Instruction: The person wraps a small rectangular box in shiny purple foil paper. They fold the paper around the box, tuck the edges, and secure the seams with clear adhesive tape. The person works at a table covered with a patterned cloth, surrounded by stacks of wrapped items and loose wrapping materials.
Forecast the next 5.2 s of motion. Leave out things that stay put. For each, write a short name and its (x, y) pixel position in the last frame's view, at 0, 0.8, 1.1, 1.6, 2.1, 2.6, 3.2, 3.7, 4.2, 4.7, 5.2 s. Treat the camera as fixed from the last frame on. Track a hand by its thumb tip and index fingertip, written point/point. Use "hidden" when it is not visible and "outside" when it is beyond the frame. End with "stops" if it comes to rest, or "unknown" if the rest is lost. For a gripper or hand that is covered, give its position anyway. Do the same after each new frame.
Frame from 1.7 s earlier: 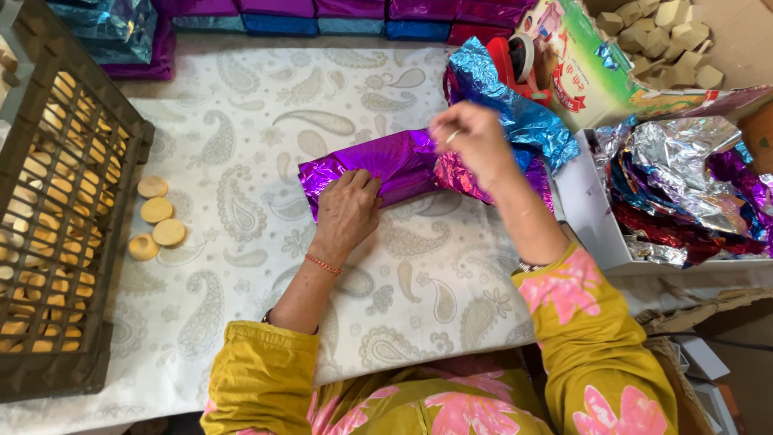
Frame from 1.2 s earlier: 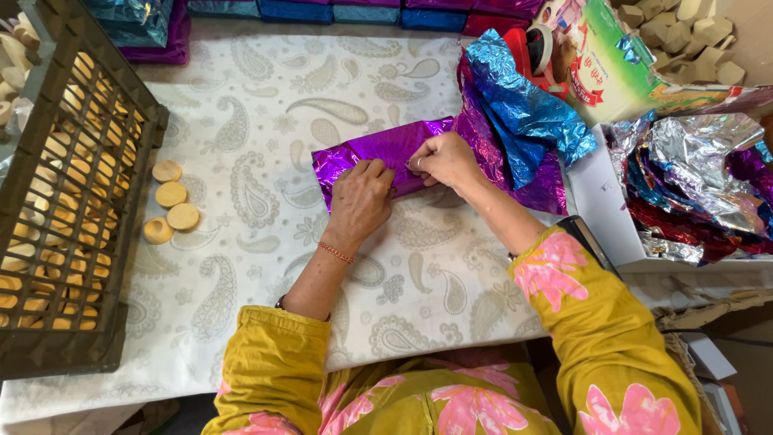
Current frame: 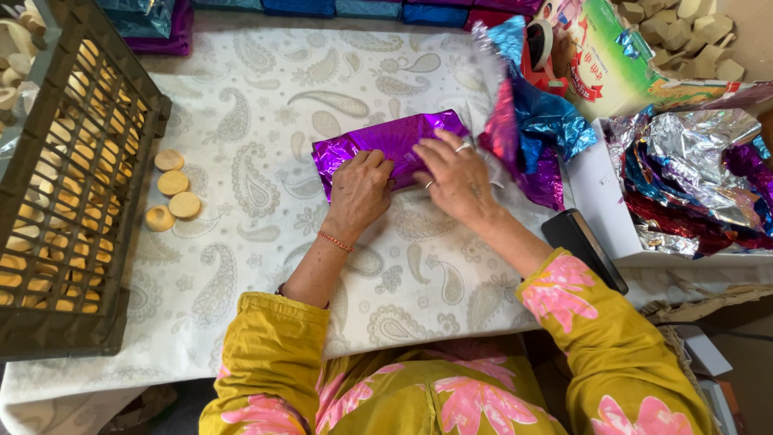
box wrapped in purple foil: (389, 152) (381, 136) stops
left hand: (390, 182)/(388, 171) (380, 178)/(376, 152) (375, 177)/(371, 154) (375, 173)/(371, 157) stops
right hand: (417, 175)/(418, 147) (421, 163)/(401, 140) (419, 163)/(401, 140) (410, 162)/(404, 134) (549, 71)/(565, 56) (520, 84)/(524, 79) (556, 71)/(558, 75) (550, 69)/(555, 73) (558, 79)/(556, 75) (558, 90)/(557, 85) (567, 80)/(554, 75)

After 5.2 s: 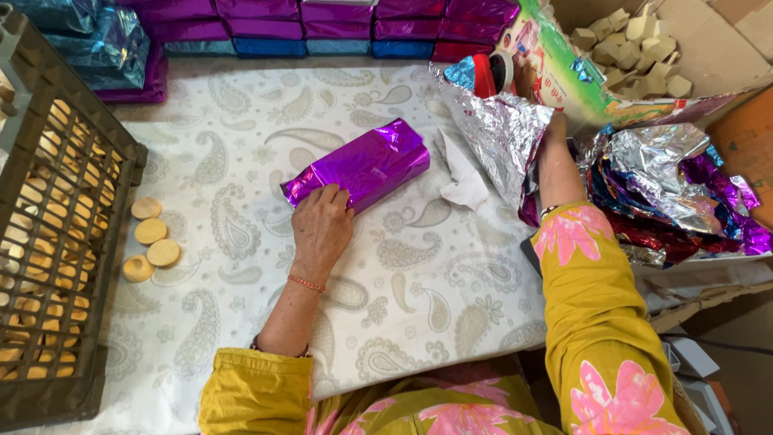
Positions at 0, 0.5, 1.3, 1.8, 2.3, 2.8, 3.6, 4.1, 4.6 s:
piece of clear tape: hidden hidden (519, 105) (412, 136) (352, 185) (349, 186) (365, 189) hidden hidden
left hand: (350, 209)/(344, 195) (350, 209)/(345, 194) (349, 208)/(343, 192) (350, 209)/(347, 198) (344, 209)/(341, 189) (346, 209)/(337, 186) (347, 207)/(339, 179) (337, 207)/(333, 177) (356, 214)/(350, 174)
right hand: (533, 104)/(520, 100) (525, 116)/(522, 109) (521, 120)/(533, 117) (416, 128)/(424, 117) (357, 185)/(357, 173) (351, 191)/(358, 180) (374, 196)/(387, 185) (387, 192)/(394, 153) (395, 199)/(392, 169)

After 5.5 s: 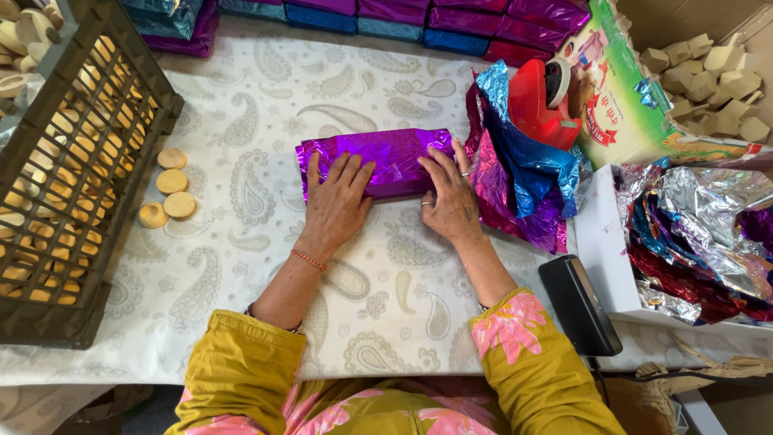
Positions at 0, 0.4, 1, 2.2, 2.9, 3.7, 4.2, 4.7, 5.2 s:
box wrapped in purple foil: (376, 163) (376, 164) (361, 167) (358, 171) (360, 172) (355, 171) stops
left hand: (370, 199)/(370, 162) (366, 204)/(356, 154) (358, 204)/(343, 161) (389, 195)/(395, 158) (388, 193)/(395, 168) (379, 190)/(390, 167) stops
right hand: (432, 194)/(422, 157) (427, 194)/(422, 157) (410, 200)/(406, 168) (417, 181)/(429, 154) (628, 117)/(647, 102) (568, 112)/(569, 113) (560, 113)/(562, 115) (568, 114)/(570, 113) (573, 123)/(576, 120)

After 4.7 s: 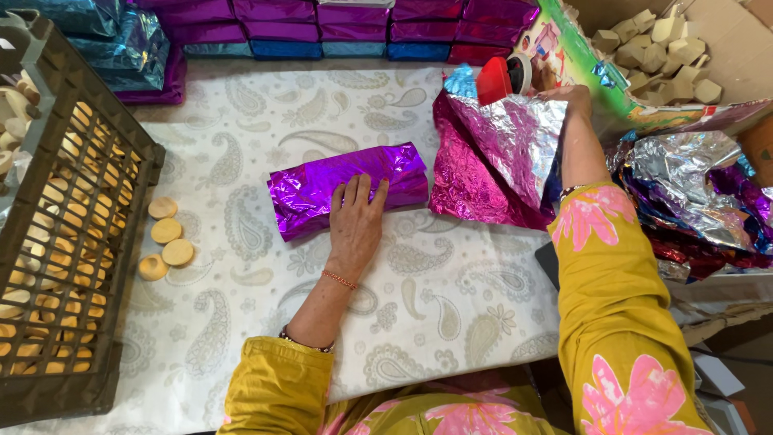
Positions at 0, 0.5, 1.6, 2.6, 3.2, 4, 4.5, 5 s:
piece of clear tape: hidden hidden (534, 109) (395, 177) (395, 179) (393, 180) (396, 181) (400, 183)
right hand: (540, 103)/(542, 102) (547, 111)/(549, 108) (542, 120)/(550, 119) (398, 177)/(401, 171) (397, 179)/(401, 172) (396, 182)/(401, 174) (396, 182)/(407, 179) (405, 185)/(405, 178)

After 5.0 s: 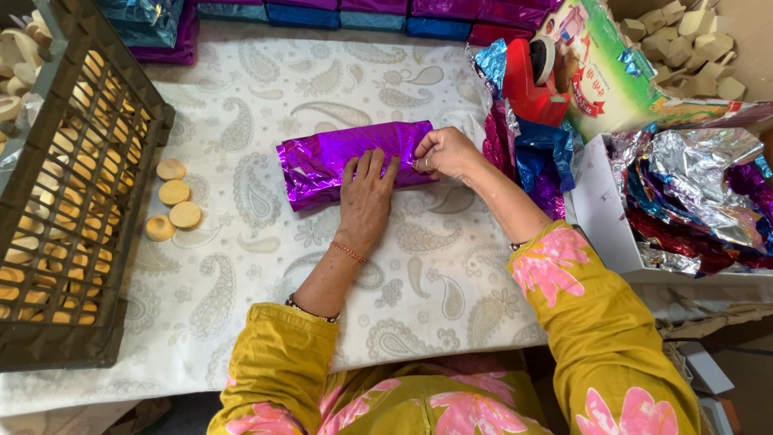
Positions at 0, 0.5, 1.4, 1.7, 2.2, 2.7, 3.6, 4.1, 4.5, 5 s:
box wrapped in purple foil: (356, 163) (358, 163) (358, 165) (357, 164) (358, 164) (361, 162) (373, 160) (377, 162) (373, 173) (379, 176)
piece of clear tape: (411, 162) (412, 155) (405, 159) (405, 159) (420, 161) (435, 157) hidden hidden hidden hidden
left hand: (382, 184)/(394, 155) (382, 181)/(393, 156) (383, 183)/(393, 158) (382, 183)/(392, 157) (385, 184)/(395, 155) (396, 180)/(394, 150) (330, 148)/(319, 130) (336, 146)/(327, 142) (305, 138)/(306, 147) (356, 171)/(342, 150)
right hand: (415, 164)/(416, 157) (417, 157)/(423, 147) (407, 161)/(408, 147) (407, 163)/(420, 155) (425, 159)/(428, 154) (447, 151)/(451, 144) (429, 162)/(440, 144) (429, 163)/(441, 141) (427, 167)/(433, 149) (431, 164)/(433, 152)

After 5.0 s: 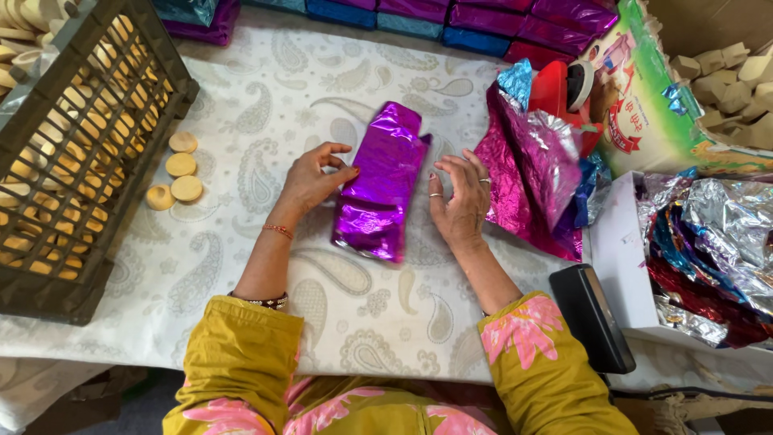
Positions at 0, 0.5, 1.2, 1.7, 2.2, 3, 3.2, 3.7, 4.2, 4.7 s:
box wrapped in purple foil: (382, 181) (385, 183) (387, 184) (376, 152) (424, 183) (409, 173) (416, 177) (421, 183) (416, 185) (413, 179)
left hand: (358, 172)/(349, 150) (371, 173)/(356, 163) (378, 175)/(344, 144) (372, 160)/(316, 101) (397, 193)/(419, 180) (380, 184)/(368, 125) (383, 194)/(377, 135) (391, 198)/(405, 164) (392, 149)/(400, 140) (384, 186)/(369, 131)
right hand: (435, 177)/(439, 165) (416, 180)/(422, 184) (421, 182)/(416, 176) (437, 169)/(432, 161) (419, 190)/(430, 165) (424, 195)/(447, 153) (416, 206)/(447, 151) (434, 200)/(440, 154) (414, 198)/(440, 155) (423, 195)/(439, 153)

